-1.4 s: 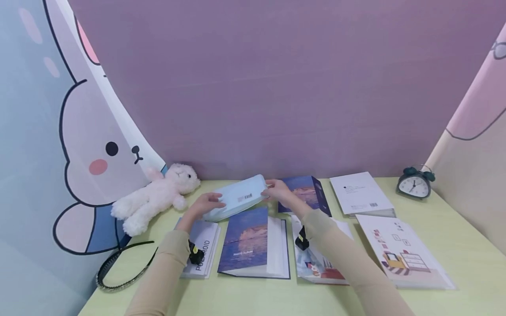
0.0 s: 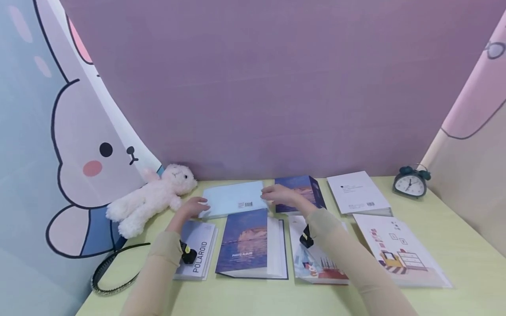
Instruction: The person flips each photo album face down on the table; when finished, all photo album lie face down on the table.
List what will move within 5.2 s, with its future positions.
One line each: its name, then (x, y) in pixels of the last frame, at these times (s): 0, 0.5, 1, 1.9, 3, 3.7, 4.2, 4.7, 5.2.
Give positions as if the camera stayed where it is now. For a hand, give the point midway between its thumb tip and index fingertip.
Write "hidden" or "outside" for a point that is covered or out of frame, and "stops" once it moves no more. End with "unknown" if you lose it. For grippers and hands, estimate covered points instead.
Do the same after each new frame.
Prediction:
left hand: (208, 204) (204, 211) (205, 214) (205, 204) (210, 207) (225, 194) (258, 193) (300, 204) (338, 209)
right hand: (259, 194) (260, 204) (260, 203) (257, 199) (256, 203) (270, 186) (302, 189) (335, 203) (364, 216)

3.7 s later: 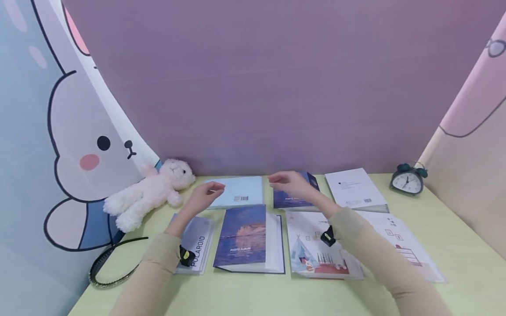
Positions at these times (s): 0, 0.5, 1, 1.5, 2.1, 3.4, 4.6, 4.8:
white album with yellow armchair illustration: (397, 245) (397, 245) (397, 245) (397, 245) (397, 245) (392, 249) (384, 250) (384, 250)
left hand: (223, 190) (256, 189) (298, 200) (336, 206) (352, 231) (361, 241) (357, 246) (357, 244)
right hand: (268, 182) (300, 185) (332, 199) (361, 213) (375, 234) (372, 238) (372, 256) (372, 256)

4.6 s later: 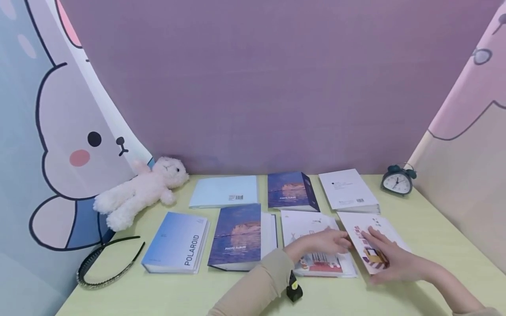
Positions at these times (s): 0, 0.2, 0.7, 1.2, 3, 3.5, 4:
white album with yellow armchair illustration: (379, 246) (379, 246) (379, 243) (379, 239) (387, 227) (389, 233) (390, 239)
left hand: (349, 245) (350, 242) (349, 240) (351, 235) (373, 234) (375, 245) (369, 242)
right hand: (364, 253) (365, 253) (364, 253) (366, 243) unknown

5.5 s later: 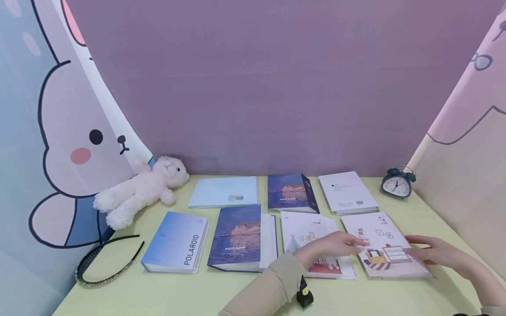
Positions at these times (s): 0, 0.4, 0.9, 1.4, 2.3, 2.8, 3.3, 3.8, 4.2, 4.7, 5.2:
white album with tent illustration: (315, 245) (315, 245) (315, 245) (315, 245) (315, 245) (315, 245) (316, 245) (316, 244) (317, 242) (313, 236) (311, 233)
left hand: (364, 248) (364, 247) (357, 242) (334, 228) (290, 222) (284, 224) (285, 235) (285, 231) (288, 227) (289, 213) (292, 207)
right hand: (407, 244) (407, 243) (394, 228) (363, 222) (322, 228) (320, 238) (320, 238) (321, 238) (320, 235) (316, 227) (304, 219)

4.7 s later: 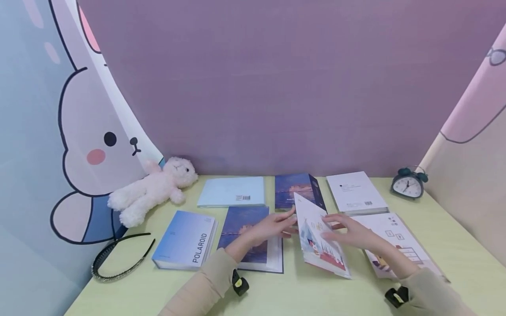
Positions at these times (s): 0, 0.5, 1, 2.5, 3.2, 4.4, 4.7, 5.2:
white album with tent illustration: (319, 236) (317, 233) (313, 228) (329, 226) (331, 236) (327, 243) stops
left hand: (296, 213) (298, 207) (297, 202) (313, 222) (312, 237) (303, 238) (303, 240) (302, 243)
right hand: (323, 227) (310, 219) (308, 213) (343, 205) (346, 218) (344, 239) (342, 242) (339, 241)

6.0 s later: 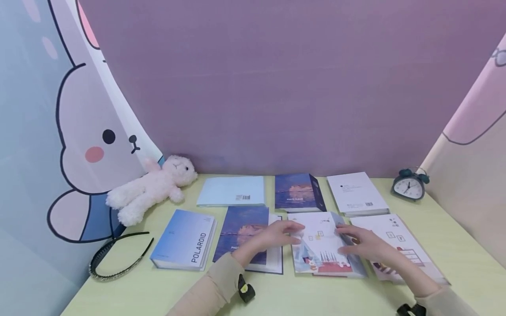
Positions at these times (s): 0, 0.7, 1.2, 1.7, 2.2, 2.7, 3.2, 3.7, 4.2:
left hand: (303, 235) (282, 221) (258, 220) (231, 217) (225, 221) (226, 224) (226, 221) (227, 217) (227, 211)
right hand: (335, 240) (301, 226) (276, 225) (261, 227) (261, 235) (261, 237) (262, 237) (262, 234) (258, 230)

